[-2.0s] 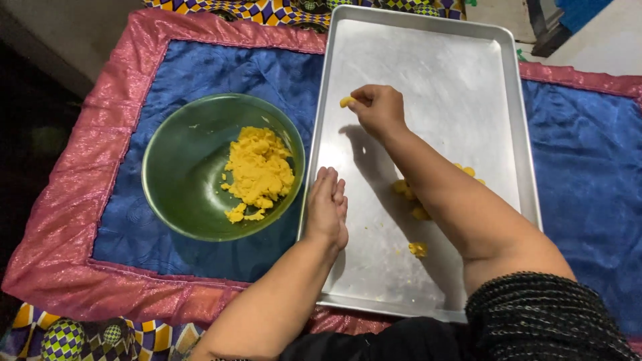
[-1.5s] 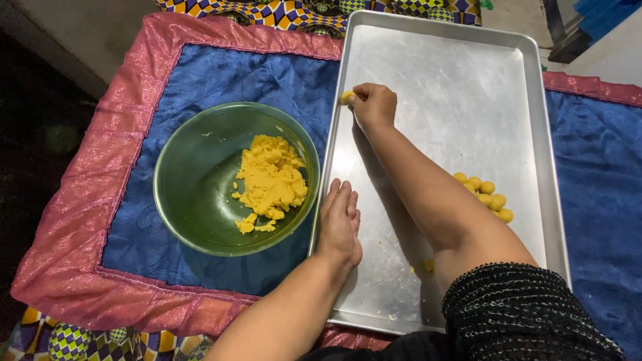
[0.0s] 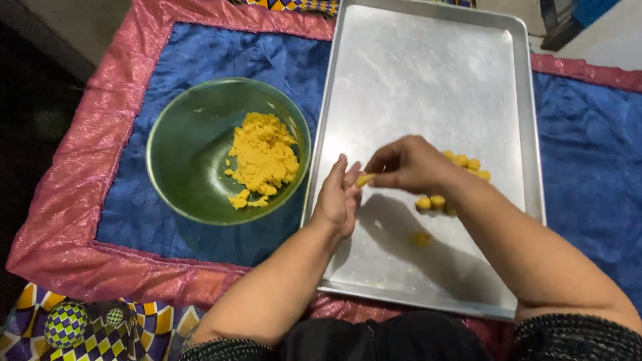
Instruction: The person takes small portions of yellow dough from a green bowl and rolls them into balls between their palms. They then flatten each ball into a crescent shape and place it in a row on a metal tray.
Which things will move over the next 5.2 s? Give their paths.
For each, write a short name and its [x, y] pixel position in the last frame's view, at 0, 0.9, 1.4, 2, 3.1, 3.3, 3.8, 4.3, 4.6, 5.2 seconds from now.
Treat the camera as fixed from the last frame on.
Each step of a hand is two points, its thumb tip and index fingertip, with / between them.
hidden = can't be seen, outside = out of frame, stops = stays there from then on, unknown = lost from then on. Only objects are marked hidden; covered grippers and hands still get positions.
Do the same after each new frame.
yellow dough piece: [364, 180] hidden hidden hidden hidden hidden [414, 245] [417, 242] [407, 250] [402, 253]
left hand: [341, 155]/[351, 161] [353, 187]/[423, 202] [378, 192]/[454, 207] [377, 197]/[417, 202] [366, 204]/[427, 194] [352, 200]/[416, 183] [361, 205]/[419, 186] [372, 219]/[421, 189] [364, 209]/[413, 172] [360, 216]/[422, 185]
right hand: [370, 183]/[367, 174] [385, 285]/[386, 218] [410, 223]/[436, 177] [369, 317]/[398, 220] [387, 223]/[433, 173] [371, 292]/[404, 204] [397, 263]/[431, 174] [401, 254]/[438, 165] [367, 249]/[395, 185] [365, 262]/[398, 180]

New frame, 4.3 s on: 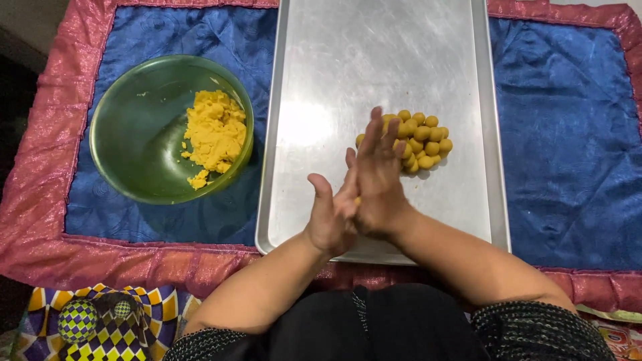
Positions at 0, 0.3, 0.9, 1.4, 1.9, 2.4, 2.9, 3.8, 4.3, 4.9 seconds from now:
yellow dough piece: [357, 201] [353, 211] [347, 214] [345, 214] [344, 214] [347, 212] [351, 210] [332, 195] [309, 186] [294, 39]
left hand: [305, 182]/[363, 150] [291, 173]/[353, 133] [294, 181]/[363, 146] [299, 177]/[355, 146] [294, 172]/[363, 137] [296, 175]/[371, 130] [290, 179]/[360, 154] [321, 173]/[320, 142] [297, 165]/[302, 139] [294, 152]/[291, 146]
right hand: [341, 214]/[373, 123] [322, 216]/[343, 150] [316, 227]/[343, 144] [326, 283]/[342, 172] [322, 213]/[354, 147] [343, 195]/[374, 127] [378, 195]/[356, 128] [338, 196]/[330, 190] [318, 189]/[311, 182] [305, 43]/[307, 39]

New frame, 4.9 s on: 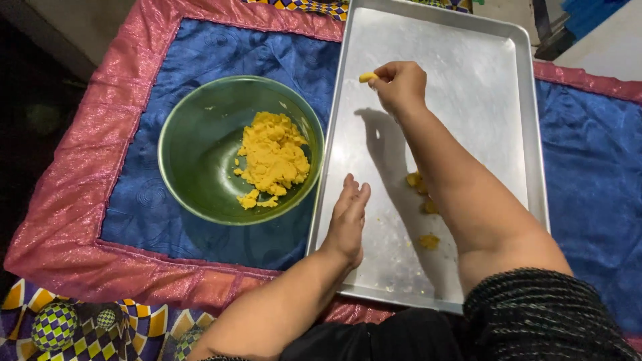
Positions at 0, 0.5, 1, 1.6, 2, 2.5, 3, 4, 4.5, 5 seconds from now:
yellow dough piece: [368, 77] [352, 75] stops
yellow dough piece: hidden hidden hidden hidden hidden [446, 168] [432, 218] hidden hidden hidden
left hand: [365, 187]/[349, 178] [367, 186]/[350, 183] [368, 184]/[352, 182] [363, 188]/[358, 183] [403, 191]/[389, 185] [431, 164]/[413, 159] [408, 160]/[459, 182] [377, 163]/[451, 161] [396, 166]/[474, 149] [445, 211]/[491, 149]
right hand: [371, 80]/[373, 77] [357, 77]/[360, 68] [381, 76]/[391, 58] [427, 242]/[425, 219] [440, 246]/[437, 238] [443, 185]/[446, 177] [427, 191]/[444, 141] [397, 280]/[427, 184] [431, 226]/[466, 151] [424, 225]/[480, 154]

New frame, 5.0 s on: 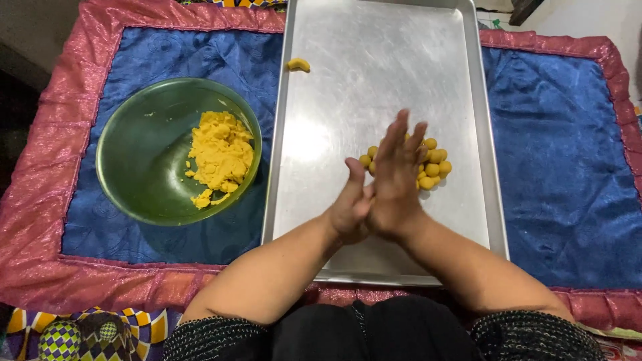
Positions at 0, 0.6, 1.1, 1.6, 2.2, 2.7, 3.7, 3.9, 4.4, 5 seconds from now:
left hand: [345, 184]/[398, 120] [326, 157]/[379, 145] [306, 149]/[382, 123] [324, 156]/[389, 123] [335, 166]/[387, 153] [334, 154]/[387, 126] [339, 159]/[386, 122] [332, 161]/[382, 134] [322, 164]/[373, 135] [314, 157]/[388, 136]
right hand: [352, 201]/[396, 126] [331, 265]/[354, 170] [338, 241]/[375, 148] [357, 199]/[393, 124] [349, 238]/[382, 139] [344, 261]/[371, 158] [344, 198]/[397, 125] [335, 267]/[372, 157] [345, 264]/[373, 161] [367, 184]/[409, 113]

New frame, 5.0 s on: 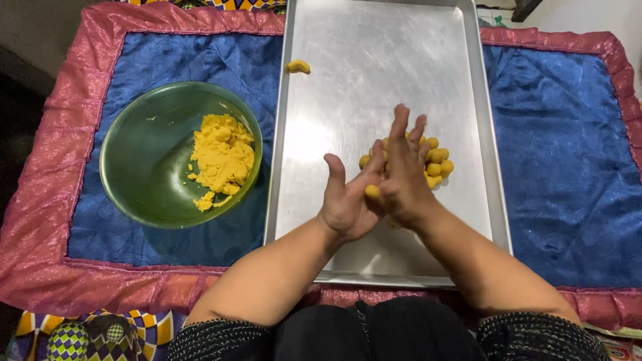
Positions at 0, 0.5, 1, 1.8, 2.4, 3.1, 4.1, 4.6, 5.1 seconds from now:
yellow dough piece: [373, 192] [363, 191] [373, 189] [332, 64] [320, 63] stops
left hand: [315, 158]/[389, 136] [303, 157]/[359, 140] [373, 154]/[360, 127] [331, 126]/[314, 138] [332, 123]/[315, 138] [338, 129]/[334, 135] [310, 140]/[358, 132] [300, 147]/[367, 133] [304, 131]/[390, 116]
right hand: [368, 184]/[409, 112] [357, 202]/[362, 180] [368, 191]/[372, 191] [341, 70]/[343, 61] [328, 68]/[331, 58] [383, 150]/[380, 142] [315, 248]/[328, 156] [321, 220]/[351, 155] [351, 169]/[386, 112]

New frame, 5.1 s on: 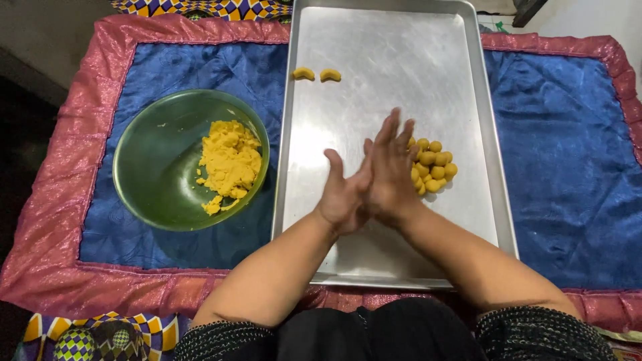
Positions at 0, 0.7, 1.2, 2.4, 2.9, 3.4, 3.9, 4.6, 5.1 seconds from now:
left hand: [312, 135]/[394, 121] [316, 157]/[377, 139] [315, 147]/[393, 125] [308, 153]/[383, 126] [313, 156]/[377, 133] [326, 158]/[388, 144] [323, 159]/[392, 121] [322, 176]/[370, 140] [323, 166]/[371, 141]
right hand: [356, 173]/[390, 117] [323, 235]/[362, 156] [343, 192]/[384, 129] [341, 198]/[364, 139] [363, 190]/[397, 117] [364, 179]/[396, 115] [348, 193]/[383, 130] [364, 204]/[398, 118] [361, 208]/[403, 116]

